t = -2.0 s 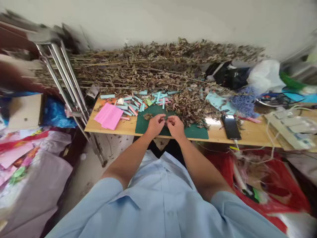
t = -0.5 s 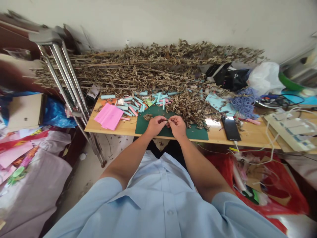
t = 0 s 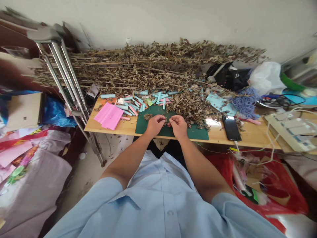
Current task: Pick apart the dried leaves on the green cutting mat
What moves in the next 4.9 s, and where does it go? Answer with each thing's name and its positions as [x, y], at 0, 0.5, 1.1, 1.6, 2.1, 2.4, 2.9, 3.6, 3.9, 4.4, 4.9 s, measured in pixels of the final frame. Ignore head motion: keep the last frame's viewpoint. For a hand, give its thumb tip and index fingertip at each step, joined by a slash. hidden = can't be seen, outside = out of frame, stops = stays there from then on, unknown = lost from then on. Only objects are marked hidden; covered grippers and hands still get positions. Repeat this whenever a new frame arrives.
right hand: [170, 119]/[173, 118] [170, 120]/[172, 118] [167, 121]/[169, 119] [168, 121]/[170, 118] [167, 122]/[167, 121] [170, 120]/[170, 119] [167, 120]/[169, 119] [170, 119]/[170, 119] [166, 121]/[165, 121] [167, 121]/[166, 120] [168, 120]/[168, 116]

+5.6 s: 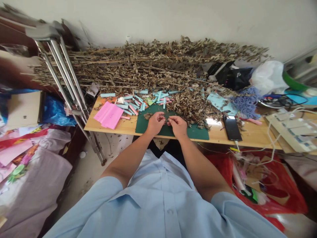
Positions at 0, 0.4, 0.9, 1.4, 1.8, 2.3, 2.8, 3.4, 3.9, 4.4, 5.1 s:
left hand: [165, 120]/[164, 114] [165, 120]/[165, 114] [165, 121]/[165, 114] [164, 120]/[167, 119] [163, 121]/[168, 121] [167, 121]/[168, 122] [166, 121]/[168, 123] stops

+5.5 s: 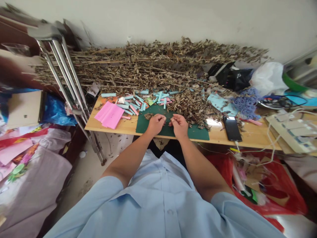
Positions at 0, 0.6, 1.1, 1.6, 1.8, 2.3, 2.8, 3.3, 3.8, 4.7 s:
small clump of dried leaves: [170, 123] [165, 131] [165, 133] [165, 120] stops
right hand: [172, 119]/[174, 115] [166, 133]/[164, 133] [167, 133]/[164, 134] [166, 120]/[165, 118] stops

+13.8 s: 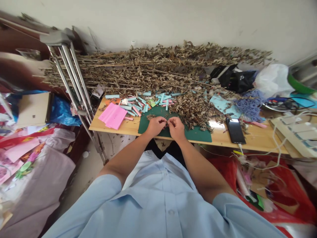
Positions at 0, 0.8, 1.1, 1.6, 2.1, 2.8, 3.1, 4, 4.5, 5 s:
small clump of dried leaves: [167, 123] [167, 122] [168, 120] [175, 131] [205, 174] [166, 122] stops

